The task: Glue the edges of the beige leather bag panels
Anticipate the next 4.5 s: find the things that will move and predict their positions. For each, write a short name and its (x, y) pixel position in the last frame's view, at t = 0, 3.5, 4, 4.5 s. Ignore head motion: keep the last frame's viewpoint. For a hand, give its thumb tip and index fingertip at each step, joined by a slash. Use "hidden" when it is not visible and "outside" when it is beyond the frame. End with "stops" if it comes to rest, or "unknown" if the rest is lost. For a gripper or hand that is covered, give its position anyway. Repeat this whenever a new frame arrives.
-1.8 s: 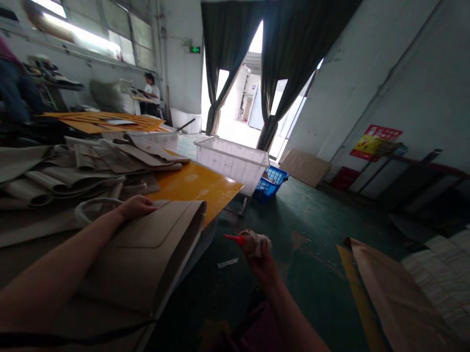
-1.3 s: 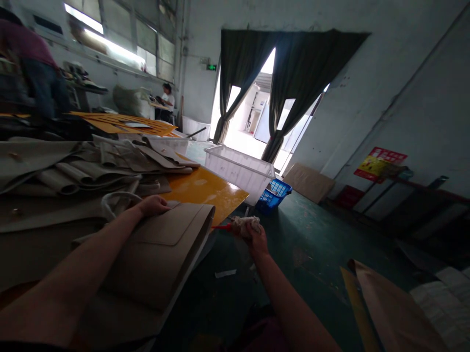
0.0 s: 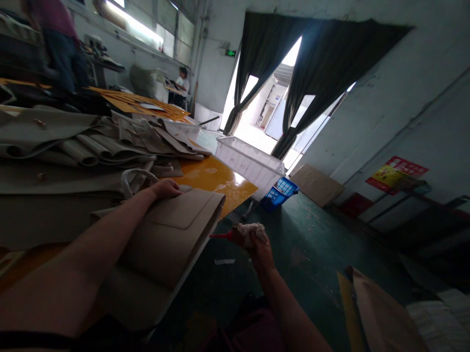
beige leather bag with handle: (170, 240) (206, 181) hidden hidden
cloth-wrapped glue bottle with red nozzle: (246, 235) (283, 280) (266, 261) (259, 266)
left hand: (185, 195)/(172, 195) (213, 144)/(198, 149) unknown
right hand: (251, 231)/(254, 229) (296, 278)/(284, 274) (278, 259)/(273, 259) (270, 261)/(266, 259)

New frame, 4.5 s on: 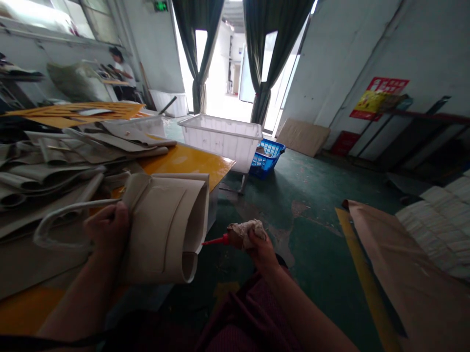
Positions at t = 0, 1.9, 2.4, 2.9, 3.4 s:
cloth-wrapped glue bottle with red nozzle: (242, 236) (245, 250) (242, 248) (245, 249) (249, 252)
right hand: (249, 229)/(250, 227) (253, 243)/(250, 240) (249, 245)/(255, 239) (251, 245)/(256, 240) (254, 250)/(262, 241)

